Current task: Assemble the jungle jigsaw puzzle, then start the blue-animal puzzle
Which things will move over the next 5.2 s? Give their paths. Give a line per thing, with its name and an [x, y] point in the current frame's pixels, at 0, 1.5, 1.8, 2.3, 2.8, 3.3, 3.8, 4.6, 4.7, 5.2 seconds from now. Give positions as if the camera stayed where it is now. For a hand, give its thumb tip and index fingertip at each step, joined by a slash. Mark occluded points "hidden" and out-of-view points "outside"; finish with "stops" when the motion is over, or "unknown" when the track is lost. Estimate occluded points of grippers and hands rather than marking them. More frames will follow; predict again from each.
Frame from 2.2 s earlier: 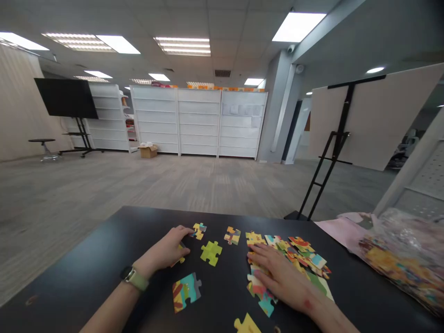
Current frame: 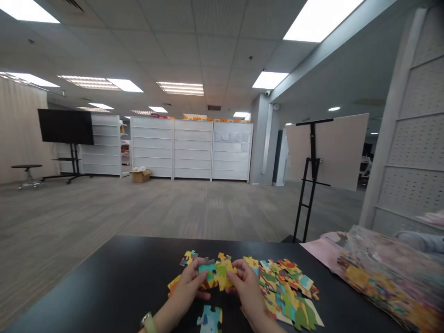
teal corner puzzle piece with red leaves: [207, 273] [201, 279] [201, 280] [201, 279] [204, 283] [205, 290] [203, 282] [202, 281] [203, 281] [205, 285]
yellow puzzle piece with green patches: [223, 273] [218, 277] [218, 277] [218, 279] [225, 269] [225, 271] [225, 272] [225, 287] [224, 290] [224, 293]
left hand: [210, 268]/[207, 262] [210, 285]/[206, 273] [213, 292]/[207, 273] [211, 287]/[207, 273] [214, 287]/[210, 277] [216, 291]/[211, 286] [204, 291]/[206, 271] [206, 287]/[207, 271] [205, 290]/[208, 273] [209, 296]/[210, 277]
right hand: [226, 268]/[232, 267] [220, 273]/[227, 275] [221, 274]/[227, 277] [220, 275]/[229, 277] [228, 267]/[231, 269] [229, 266]/[232, 270] [228, 269]/[230, 268] [224, 276]/[228, 286] [223, 276]/[227, 287] [222, 280]/[227, 291]

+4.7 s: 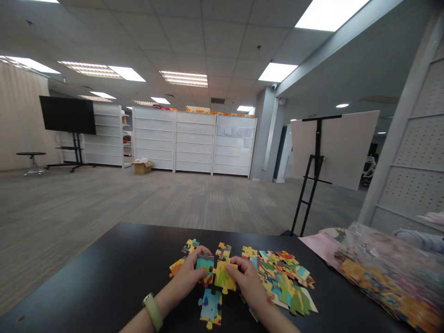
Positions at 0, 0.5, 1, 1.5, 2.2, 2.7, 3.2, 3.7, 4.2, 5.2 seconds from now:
teal corner puzzle piece with red leaves: [205, 267] [207, 271] [202, 264] [208, 267] [201, 258] [200, 261] [205, 271] [206, 271] [206, 271] [204, 267]
yellow puzzle piece with green patches: [225, 276] [225, 278] [221, 264] [225, 262] [229, 285] [229, 289] [229, 293] [229, 293] [229, 293] [231, 277]
light blue animal puzzle piece: [211, 306] [211, 306] [211, 306] [211, 306] [211, 306] [212, 307] [223, 274] [223, 275] [223, 275] [223, 332]
left hand: [207, 275]/[210, 260] [211, 281]/[212, 263] [214, 267]/[209, 257] [212, 272]/[213, 258] [205, 260]/[205, 247] [202, 264]/[204, 247] [204, 275]/[211, 255] [210, 281]/[215, 260] [207, 281]/[214, 261] [206, 265]/[208, 252]
right hand: [225, 264]/[228, 274] [223, 266]/[227, 277] [224, 264]/[224, 260] [229, 258]/[229, 258] [233, 277]/[225, 271] outside/[214, 297] [228, 281]/[228, 268] [226, 280]/[227, 264] [223, 283]/[227, 266] [228, 272]/[232, 266]

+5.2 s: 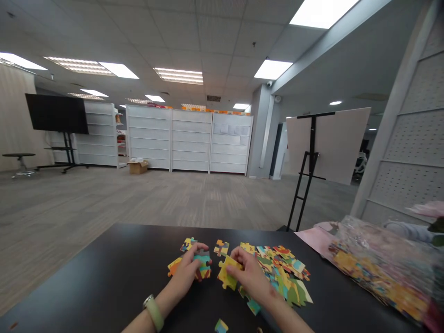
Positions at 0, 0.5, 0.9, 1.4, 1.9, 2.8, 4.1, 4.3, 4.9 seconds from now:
teal corner puzzle piece with red leaves: [203, 265] [207, 269] [206, 269] [205, 269] [201, 263] [206, 272] [196, 279] stops
yellow puzzle piece with green patches: [229, 273] [224, 271] [223, 272] [223, 272] [219, 266] [219, 279] [219, 273] [222, 277] [224, 291]
teal and green edge puzzle piece: [251, 302] [251, 302] [251, 302] [251, 302] [251, 302] [251, 302] [240, 278] [238, 282] [226, 273]
left hand: [204, 262]/[207, 250] [209, 277]/[213, 255] [210, 275]/[213, 257] [210, 272]/[212, 256] [206, 266]/[206, 253] [206, 277]/[212, 266] [207, 278]/[212, 268] [211, 286]/[220, 284] [208, 284]/[218, 277]
right hand: [226, 268]/[231, 263] [222, 266]/[229, 260] [221, 267]/[228, 262] [220, 268]/[228, 262] [240, 257]/[231, 246] [257, 295]/[255, 277] [242, 269]/[238, 265] [241, 269]/[233, 266] [231, 271]/[231, 262]

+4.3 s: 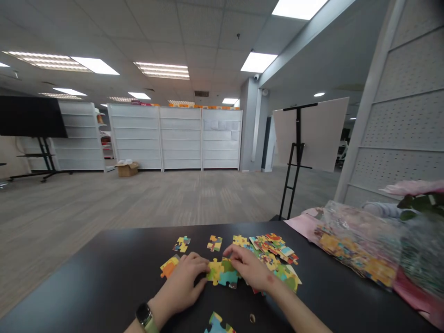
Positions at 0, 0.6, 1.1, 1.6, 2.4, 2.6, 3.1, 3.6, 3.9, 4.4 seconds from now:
yellow puzzle piece with green patches: [215, 271] [217, 284] [216, 277] [221, 265] [221, 265] [220, 267] [220, 265] [221, 264] [221, 265] [217, 270]
teal and green edge puzzle piece: [230, 274] [219, 267] [201, 257] [197, 255] [201, 262] [200, 266] [198, 257] [203, 262] stops
left hand: [205, 281]/[213, 278] [201, 279]/[211, 271] [202, 256]/[199, 251] [200, 255]/[197, 245] [203, 259]/[201, 250] [205, 260]/[200, 256] [200, 253]/[198, 244] [205, 258]/[198, 255] [206, 263]/[202, 254] [203, 256]/[198, 253]
right hand: [233, 261]/[225, 259] [224, 264]/[223, 255] [224, 280]/[211, 256] [223, 263]/[217, 251] [220, 260]/[219, 249] [220, 261]/[218, 250] [221, 259]/[220, 248] [221, 259]/[219, 249] [222, 259]/[220, 249] [222, 263]/[216, 254]

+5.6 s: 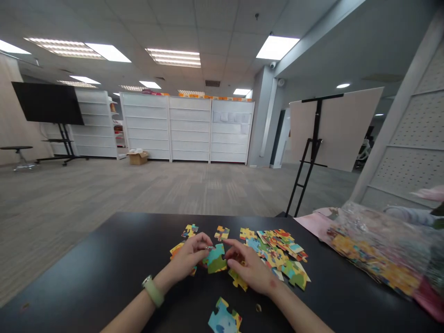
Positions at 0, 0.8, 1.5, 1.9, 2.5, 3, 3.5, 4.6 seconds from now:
teal corner puzzle piece with red leaves: hidden [196, 258] [207, 254] [206, 254] [201, 258] [202, 267] [199, 266] [199, 269]
yellow puzzle piece with green patches: [239, 278] [239, 278] [239, 278] [239, 278] [240, 274] [239, 267] [234, 270] hidden
teal and green edge puzzle piece: [216, 259] [221, 257] [225, 252] [225, 253] [216, 263] [216, 270] stops
left hand: [214, 251]/[211, 249] [193, 274]/[206, 246] [208, 271]/[213, 240] [211, 271]/[214, 242] [203, 262]/[208, 251] [207, 284]/[217, 265] [204, 280]/[212, 269] [208, 282]/[210, 265]
right hand: [230, 262]/[221, 244] [226, 259]/[224, 246] [229, 252]/[228, 241] [228, 254]/[227, 242] [246, 273]/[230, 252] [240, 282]/[236, 259] [231, 276]/[234, 262] [226, 287]/[221, 265]

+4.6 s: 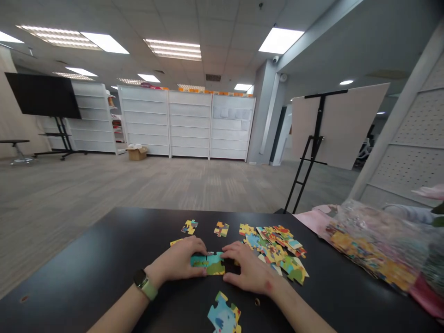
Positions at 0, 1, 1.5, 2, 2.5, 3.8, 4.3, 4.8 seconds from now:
teal corner puzzle piece with red leaves: [199, 264] [199, 267] [200, 268] [199, 270] [193, 281] [181, 281] stops
teal and green edge puzzle piece: [216, 264] [216, 271] [217, 270] [217, 271] [213, 277] [203, 276] stops
orange and yellow puzzle piece: [175, 243] [175, 243] [175, 243] [175, 243] [175, 243] [184, 244] [180, 238] [176, 238]
green puzzle piece with blue and yellow patches: [295, 269] [295, 269] [295, 269] [295, 269] [295, 269] [295, 269] [293, 268] [208, 258]
left hand: [208, 276]/[210, 260] [206, 285]/[209, 265] [207, 288]/[208, 260] [209, 287]/[210, 275] [204, 286]/[205, 281] [186, 249]/[190, 237] [190, 243]/[190, 238] [186, 287]/[193, 259]
right hand: [226, 282]/[221, 259] [226, 285]/[222, 269] [227, 284]/[220, 273] [227, 283]/[219, 276] [261, 240]/[247, 233] [266, 256]/[263, 243] [292, 274]/[290, 260] [213, 249]/[217, 246]

